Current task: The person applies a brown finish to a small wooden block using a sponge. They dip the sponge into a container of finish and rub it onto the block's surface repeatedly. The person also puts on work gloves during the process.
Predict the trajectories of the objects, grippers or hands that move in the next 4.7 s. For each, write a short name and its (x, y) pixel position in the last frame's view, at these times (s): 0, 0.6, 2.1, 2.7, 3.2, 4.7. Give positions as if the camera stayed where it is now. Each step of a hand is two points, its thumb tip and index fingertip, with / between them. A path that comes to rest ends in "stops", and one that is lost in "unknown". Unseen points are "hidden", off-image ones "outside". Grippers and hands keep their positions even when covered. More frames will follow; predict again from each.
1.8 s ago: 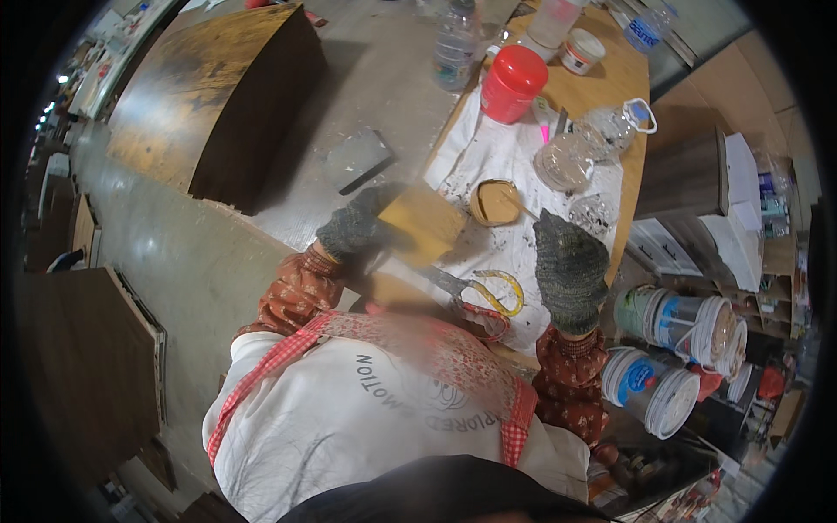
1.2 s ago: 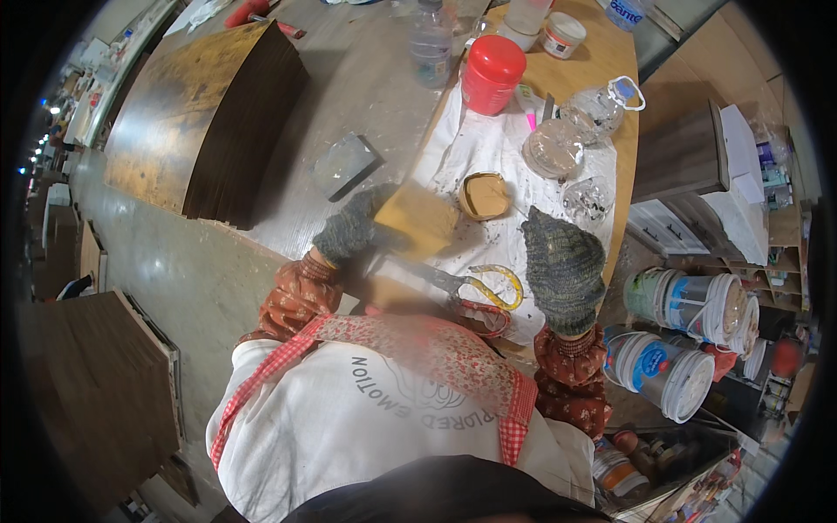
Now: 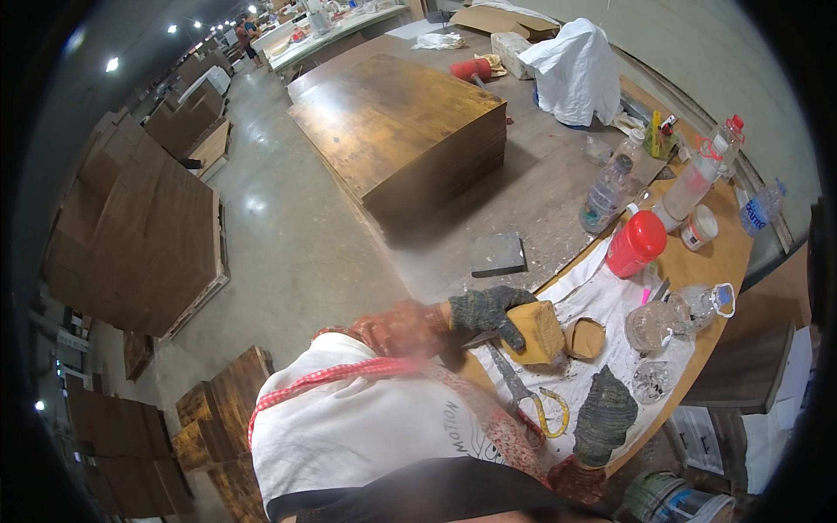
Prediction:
yellow sponge: (535, 332) (535, 333) (533, 334) (535, 335) (535, 332) (553, 337)
thin flat spatula: (588, 365) (591, 365) (600, 363) (602, 364) (601, 366) (568, 352)
left hand: (525, 345)/(542, 319) (524, 344)/(542, 315) (522, 348)/(540, 316) (517, 351)/(532, 320) (515, 348)/(535, 309) (550, 371)/(570, 321)
right hand: (597, 383)/(604, 373) (603, 381)/(610, 373) (607, 380)/(612, 371) (603, 385)/(611, 377) (595, 390)/(607, 373) (578, 390)/(580, 378)

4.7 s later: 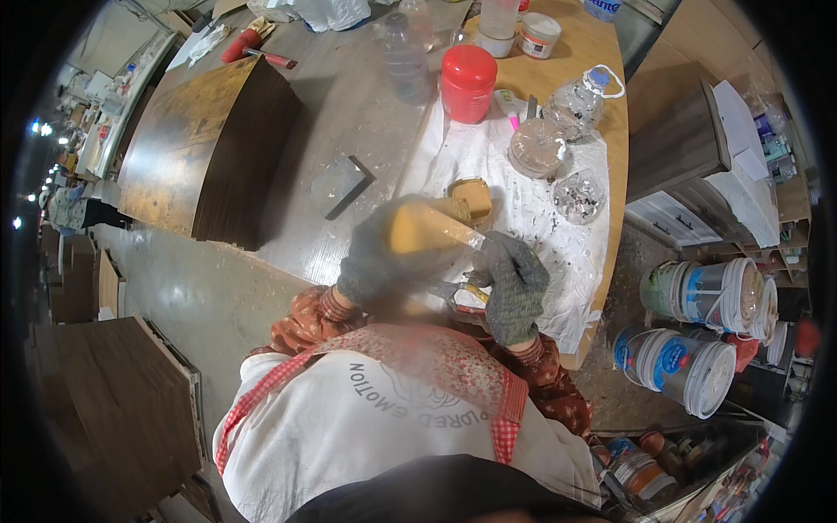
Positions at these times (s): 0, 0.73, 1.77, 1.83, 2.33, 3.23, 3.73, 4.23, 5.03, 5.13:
yellow sponge: (424, 226) (422, 231) (417, 227) (420, 228) (422, 233) (359, 214) (366, 212) (368, 212) (358, 214) (355, 218)
thin flat spatula: (454, 229) (485, 216) (474, 212) (468, 218) (458, 238) (585, 199) (578, 203) (573, 200) hidden hidden
left hand: (446, 259)/(431, 199) (437, 260)/(416, 213) (421, 251)/(401, 205) (426, 252)/(405, 205) (428, 257)/(410, 207) (368, 236)/(341, 203) (375, 236)/(346, 201) (376, 234)/(346, 200) (368, 237)/(338, 206) (364, 242)/(334, 208)
right hand: (490, 258)/(487, 245) (498, 254)/(497, 241) (509, 249)/(506, 239) (485, 267)/(488, 248) (496, 250)/(494, 245) (602, 205)/(612, 199) (567, 218)/(611, 179) (560, 220)/(596, 167) (618, 128)/(634, 104) (602, 91)/(619, 68)

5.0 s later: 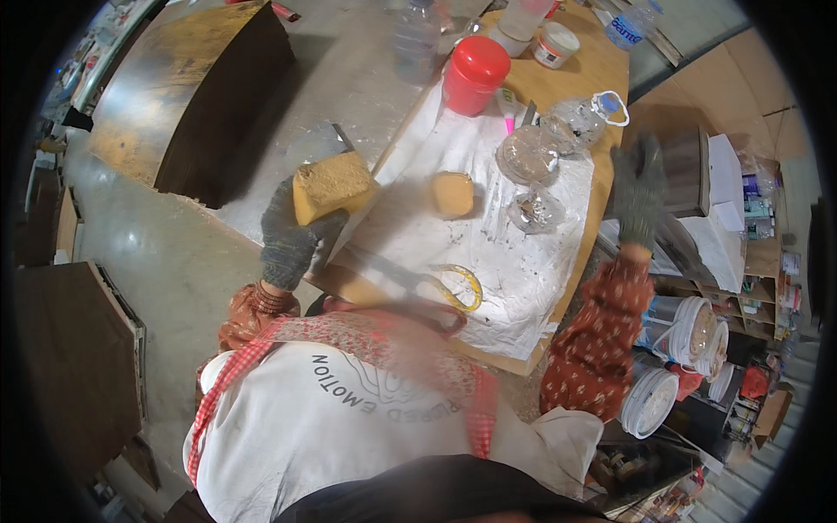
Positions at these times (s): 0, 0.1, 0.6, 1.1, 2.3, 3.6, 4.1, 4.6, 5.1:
yellow sponge: (333, 187) (329, 191) (313, 200) (300, 207) (346, 240) (234, 167) (187, 123) (222, 98) (187, 143)
cut clear plastic bottle with blue cap and white handle: (578, 124) (578, 124) (618, 103) (490, 165) (473, 180) stops
left hand: (340, 214)/(314, 175) (335, 218)/(309, 177) (324, 225)/(293, 188) (315, 233)/(281, 194) (346, 273)/(327, 215) (217, 311)/(215, 292) (162, 261)/(166, 253) (91, 156)/(93, 151) (105, 142)/(109, 132)
right hand: (614, 156)/(636, 137) (608, 117)/(631, 100) (647, 102)/(656, 78) (537, 158)/(538, 109) (365, 264)/(355, 226) (239, 189)/(243, 147) (179, 150)/(202, 116) (201, 121)/(247, 94) (175, 159)/(192, 154)

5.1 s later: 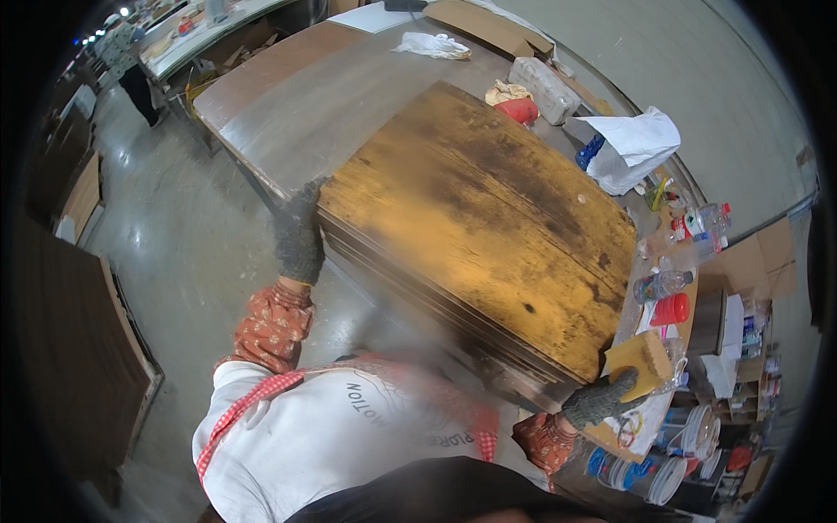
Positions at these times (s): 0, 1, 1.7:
left hand: (318, 199)/(322, 184) (329, 188)/(339, 163) (430, 87)/(434, 75)
right hand: (627, 371)/(653, 378) (636, 379)/(642, 370) (621, 373)/(631, 364)

